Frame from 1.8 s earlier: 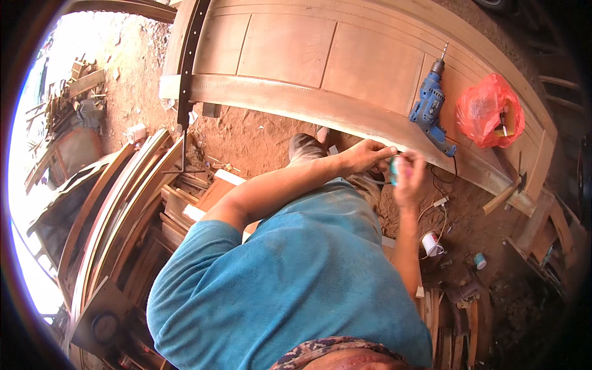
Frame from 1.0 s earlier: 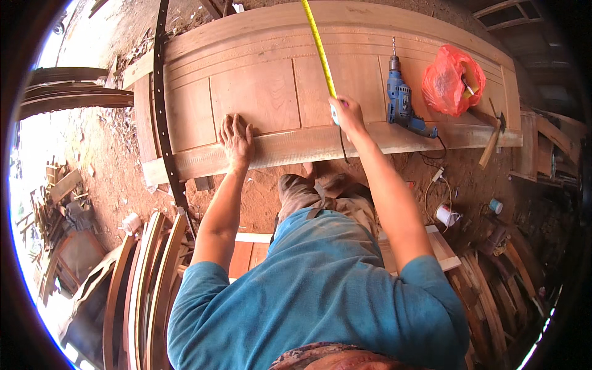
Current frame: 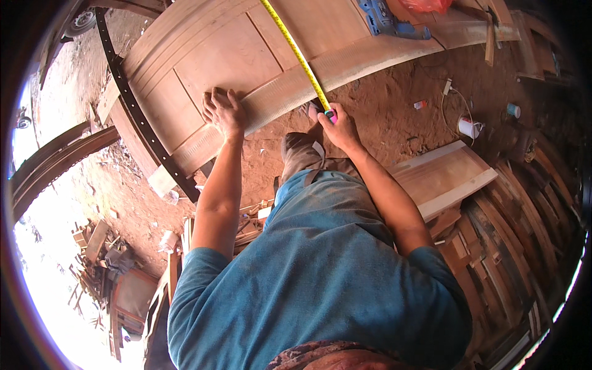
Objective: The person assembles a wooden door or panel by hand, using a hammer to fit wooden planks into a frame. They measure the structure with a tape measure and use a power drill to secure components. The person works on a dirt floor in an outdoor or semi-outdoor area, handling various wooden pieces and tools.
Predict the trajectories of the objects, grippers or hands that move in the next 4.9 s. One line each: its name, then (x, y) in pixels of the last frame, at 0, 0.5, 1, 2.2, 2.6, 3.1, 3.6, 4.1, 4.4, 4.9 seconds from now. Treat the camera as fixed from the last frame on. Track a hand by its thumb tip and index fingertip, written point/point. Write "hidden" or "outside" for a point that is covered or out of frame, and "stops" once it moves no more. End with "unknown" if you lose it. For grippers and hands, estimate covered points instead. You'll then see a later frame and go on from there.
turquoise tape measure with yellow blade: (331, 116) (332, 112) (373, 94) (513, 47) (503, 24) (510, 49) (512, 51) (511, 47) (513, 55) (498, 49)
wooden-handled hatchet hammer: (490, 37) (490, 37) (490, 37) (490, 37) (490, 37) (490, 37) (490, 37) (488, 28) (507, 30) (490, 13)
left hand: (232, 92)/(212, 90) (230, 94)/(214, 91) (261, 82)/(254, 80) (370, 106)/(367, 119) (396, 116)/(385, 128) (403, 96)/(392, 109) (412, 81)/(402, 90) (486, 58)/(471, 47) (504, 56)/(496, 53) (486, 50)/(480, 49)
right hand: (321, 115)/(329, 109) (323, 112)/(331, 105) (368, 80)/(362, 79) (510, 41)/(508, 41) (502, 20)/(501, 23) (507, 44)/(507, 44) (510, 47)/(512, 47) (509, 42)/(508, 44) (511, 49)/(509, 51) (496, 43)/(494, 46)

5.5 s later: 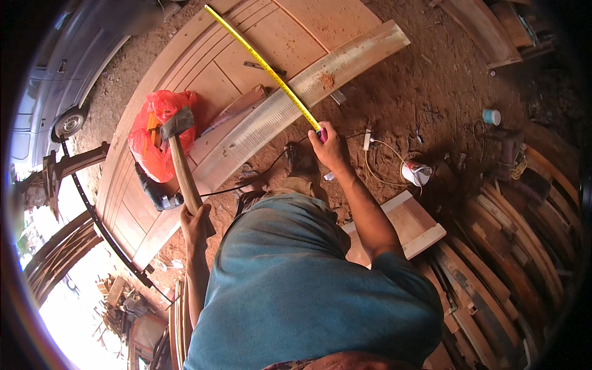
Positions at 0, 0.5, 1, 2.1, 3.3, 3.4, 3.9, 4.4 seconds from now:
turquoise tape measure with yellow blade: (322, 134) (326, 129) (275, 162) (172, 227) (224, 223) (226, 219) (234, 217) (237, 215)
blue power drill: (154, 192) (154, 192) (154, 192) (140, 197) (247, 57) stops
red plastic bag of small parts: (159, 135) (159, 135) (159, 135) (159, 135) (159, 135) (159, 134) (177, 121) (194, 59)
wooden-handled hatchet hammer: (182, 165) (213, 101) (235, 98) stops
left hand: (207, 204)/(202, 206) (232, 148)/(221, 146) (234, 146)/(236, 141) (155, 217)/(164, 216) (203, 215)/(212, 213) (205, 213)/(214, 211) (213, 211)/(223, 210) (216, 208)/(225, 206)
right hand: (311, 132)/(319, 129) (311, 127)/(315, 124) (269, 148)/(266, 144) (177, 200)/(155, 182) (197, 108)/(193, 75) (168, 132)/(171, 94) (186, 85)/(186, 77) (223, 29)/(232, 22)

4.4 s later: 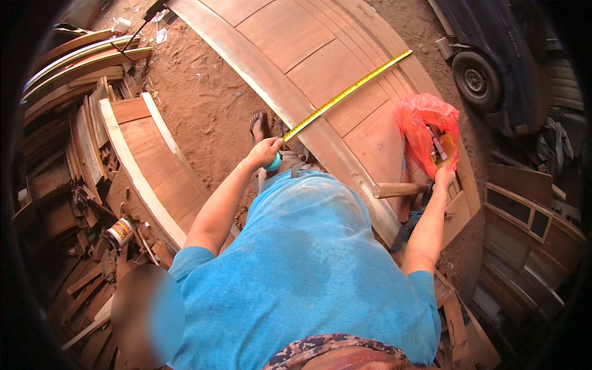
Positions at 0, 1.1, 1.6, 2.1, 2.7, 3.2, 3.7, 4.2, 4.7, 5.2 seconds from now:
turquoise tape measure with yellow blade: (272, 162) (281, 156) (304, 148) (305, 89) (280, 33) stops
wooden-handled hatchet hammer: (405, 190) (405, 190) (403, 190) (425, 214) (318, 190) (214, 202) (208, 176) (218, 171) (220, 167) (243, 144)
left hand: (282, 140)/(280, 146) (289, 130)/(292, 140) (316, 125)/(310, 134) (311, 76)/(304, 69) (309, 52)/(317, 41) (321, 103)/(340, 104) (317, 101)/(339, 104) (319, 101)/(339, 104) (303, 111)/(325, 104) (304, 109)/(323, 106)
right hand: (444, 162)/(446, 165) (445, 162)/(455, 171) (415, 182)/(424, 195) (434, 199)/(430, 201) (343, 190)/(339, 183) (246, 198)/(243, 191) (239, 178)/(234, 174) (249, 169)/(244, 166) (251, 175)/(248, 169) (270, 152)/(264, 150)

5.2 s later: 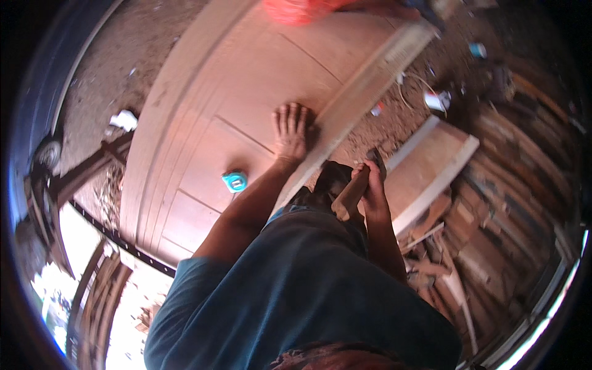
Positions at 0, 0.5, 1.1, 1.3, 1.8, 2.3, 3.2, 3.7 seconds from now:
wooden-handled hatchet hammer: (357, 185) (380, 95) outside (171, 20) (139, 50) (166, 23) outside (181, 94)
left hand: (313, 128)/(305, 108) (314, 121)/(303, 104) (299, 130)/(295, 113) (300, 129)/(295, 113) (300, 126)/(296, 112) (283, 150)/(271, 151) (278, 188)/(285, 182) (249, 217)/(259, 209)
right hand: (363, 158)/(361, 165) (373, 92)/(372, 83) (180, 0)/outside (188, 16)/(184, 15) (159, 49)/(155, 45) (186, 13)/(183, 12) outside (202, 70)/(201, 61)

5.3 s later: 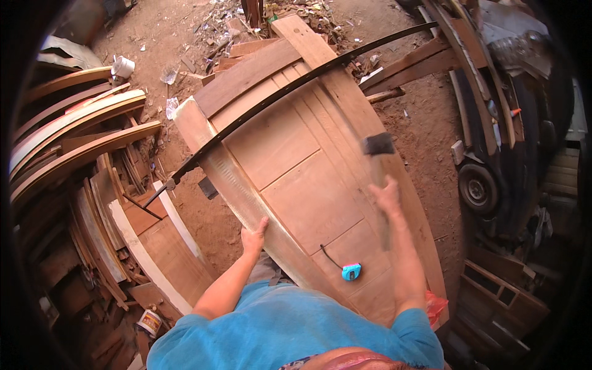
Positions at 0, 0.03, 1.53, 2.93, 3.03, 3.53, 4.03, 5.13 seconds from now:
wooden-handled hatchet hammer: (381, 180) (375, 185) (327, 249) (327, 249) (327, 249) (327, 249) hidden hidden
left hand: (267, 220)/(259, 219) (267, 219)/(260, 218) (129, 262)/(136, 266) (175, 17)/(175, 21) (186, 19)/(186, 23) (256, 38)/(255, 40) (259, 17)/(262, 20) (259, 10)/(267, 11)
right hand: (371, 184)/(379, 178) (366, 192)/(374, 185) (175, 218)/(182, 213) (170, 194)/(173, 215) (171, 194)/(172, 213) (170, 226)/(166, 236) (169, 250)/(164, 264) (169, 221)/(165, 231)

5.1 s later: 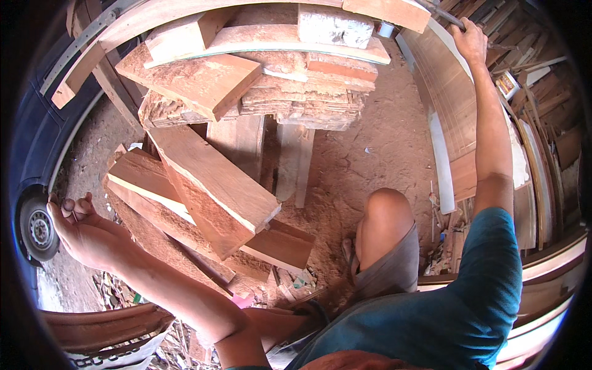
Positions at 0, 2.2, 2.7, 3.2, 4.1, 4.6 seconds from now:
right hand: (453, 24)/(460, 22) (401, 4)/(395, 10) (402, 18)/(395, 18) (356, 6)/(356, 9) (407, 20)/outside (493, 43)/(485, 43)

